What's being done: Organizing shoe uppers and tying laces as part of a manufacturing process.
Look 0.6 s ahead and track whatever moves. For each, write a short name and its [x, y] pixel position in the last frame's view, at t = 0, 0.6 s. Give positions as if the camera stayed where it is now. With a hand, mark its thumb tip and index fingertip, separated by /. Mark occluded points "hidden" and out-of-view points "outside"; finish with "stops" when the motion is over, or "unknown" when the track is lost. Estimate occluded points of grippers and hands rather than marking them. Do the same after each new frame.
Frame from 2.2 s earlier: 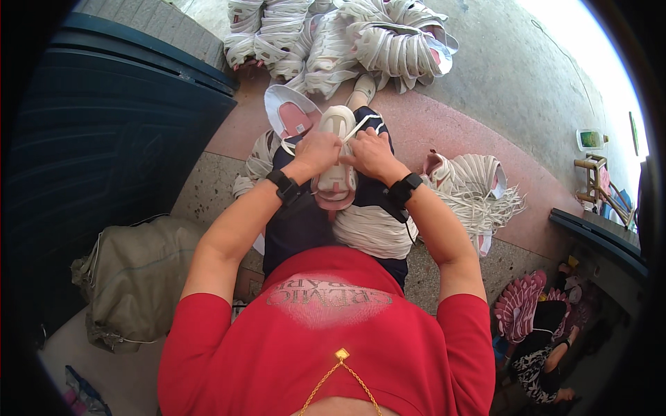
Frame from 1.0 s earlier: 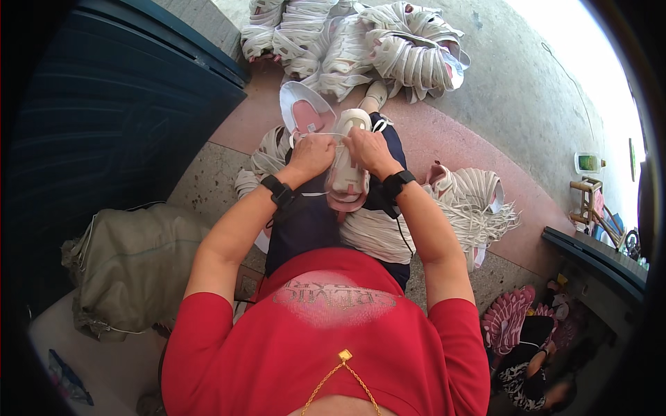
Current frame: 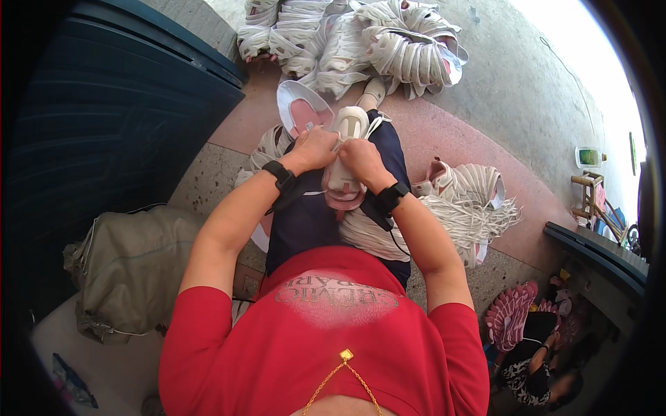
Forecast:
right hand: [341, 153]/[345, 155] [348, 168]/[353, 169]

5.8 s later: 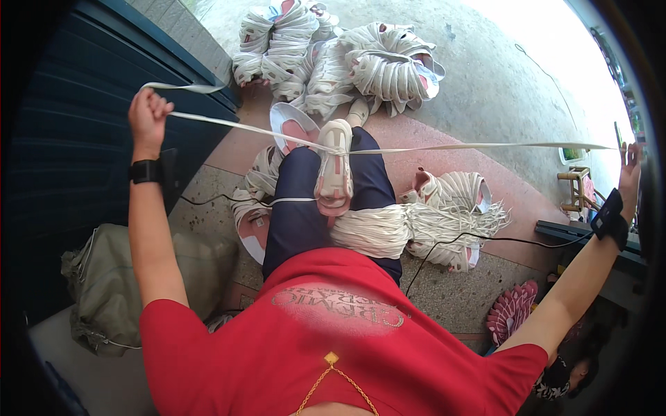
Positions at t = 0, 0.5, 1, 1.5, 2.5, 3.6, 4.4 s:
left hand: [151, 91]/[152, 99] [226, 94]/[234, 101] [326, 165]/[321, 153] [328, 157]/[322, 156] [325, 156]/[317, 155] [312, 151]/[309, 152] [313, 165]/[312, 159]
right hand: [638, 154]/[635, 148] [354, 177]/[351, 176] [343, 159]/[344, 157] [340, 158]/[346, 159] [339, 165]/[336, 161] [328, 164]/[329, 163] [320, 163]/[325, 163]

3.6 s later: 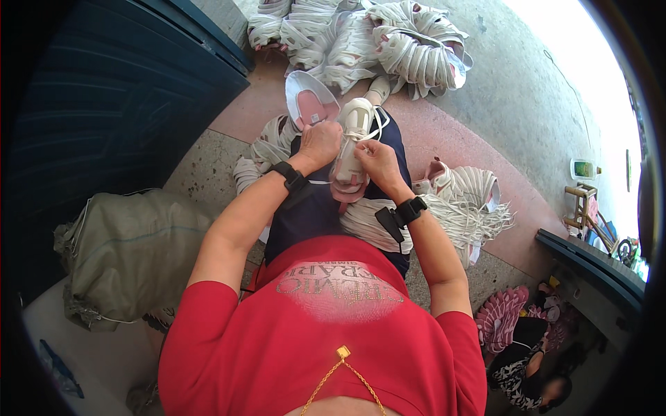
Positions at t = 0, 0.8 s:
left hand: [340, 133]/[337, 134] [339, 149]/[339, 141]

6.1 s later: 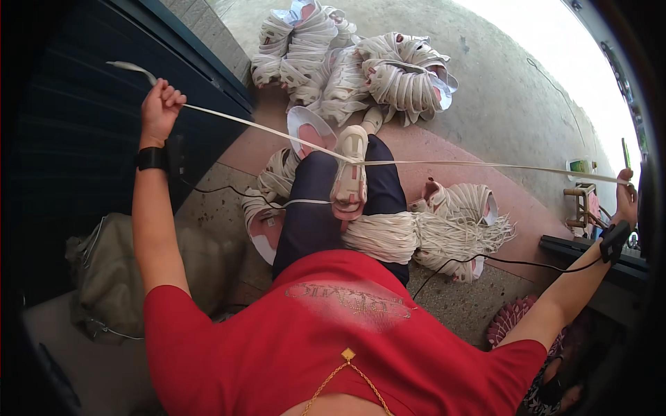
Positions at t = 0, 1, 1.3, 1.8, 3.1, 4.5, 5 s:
flat white shoelace: [356, 162] [343, 161] [343, 161] [344, 161] [342, 155] [339, 159] [360, 156]
left hand: [164, 80]/[166, 88] [325, 165]/[320, 168] [327, 164]/[323, 167] [326, 166]/[322, 170] [355, 155]/[356, 143] [329, 164]/[329, 157] [330, 154]/[330, 152]
right hand: [632, 184]/[632, 174] [358, 173]/[358, 171] [357, 171]/[359, 169] [357, 169]/[361, 172] [352, 177]/[352, 171] [334, 177]/[336, 174] [612, 112]/[612, 136]

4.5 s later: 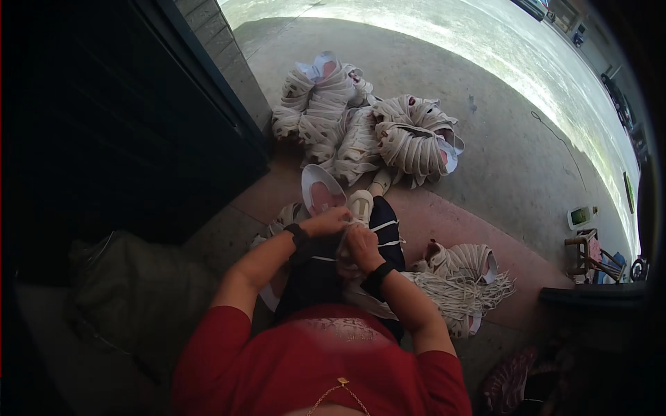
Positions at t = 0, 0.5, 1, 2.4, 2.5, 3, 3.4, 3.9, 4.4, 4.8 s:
flat white shoelace: [357, 223] [373, 226] [370, 225] [360, 228] [359, 228] [361, 230] [362, 232] [360, 228] [365, 232] [366, 231]
left hand: [347, 226]/[348, 220] [349, 218]/[349, 215] [330, 166]/[329, 181] [340, 229]/[338, 232] [340, 229]/[338, 233] [350, 234]/[342, 233] [346, 238]/[347, 236] [358, 220]/[358, 215] [350, 236]/[347, 236] [352, 238]/[348, 238]
right hand: [350, 238]/[352, 236] [595, 186]/[593, 209] [599, 150]/[594, 148] [365, 244]/[374, 244] [365, 245]/[374, 245] [372, 246]/[373, 244] [373, 246]/[375, 243] [366, 243]/[367, 243] [386, 220]/[386, 220] [370, 240]/[376, 234]

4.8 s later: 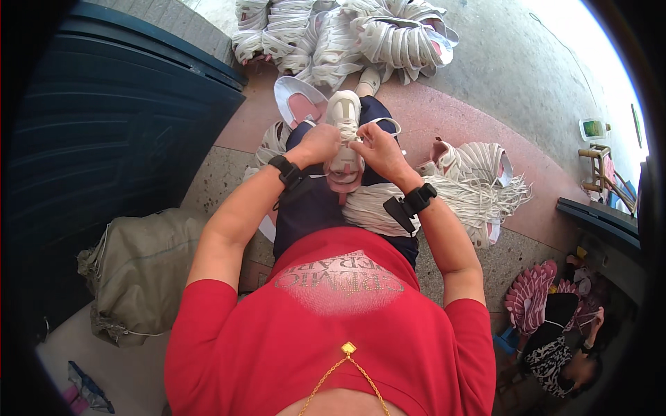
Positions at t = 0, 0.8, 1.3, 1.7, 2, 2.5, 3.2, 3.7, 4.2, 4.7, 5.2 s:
white and pink shoe upper: [343, 141] [344, 142] [347, 140] [348, 139] [349, 138] [347, 138] [347, 140] [348, 139] [348, 138] [349, 138] [350, 124]
flat white shoelace: [351, 133] [353, 135] [354, 129] [357, 136] [352, 132] [347, 133] [347, 134] [346, 133] [346, 133] [334, 138] [338, 133]
left hand: [336, 146]/[333, 146] [349, 148]/[345, 145] [347, 143]/[345, 130] [353, 152]/[353, 140] [342, 156]/[346, 150] [334, 162]/[342, 154] [335, 164]/[342, 156] [334, 162]/[342, 155] [334, 144]/[334, 127] [289, 132]/[294, 128] [267, 101]/[274, 101]
right hand: [355, 143]/[362, 135] [361, 146]/[359, 135] [356, 145]/[354, 132] [376, 147]/[376, 141] [368, 137]/[370, 138] [353, 150]/[354, 146] [348, 143]/[348, 141] [352, 142]/[354, 139] [353, 142]/[349, 136] [357, 130]/[348, 123] [364, 143]/[371, 144]

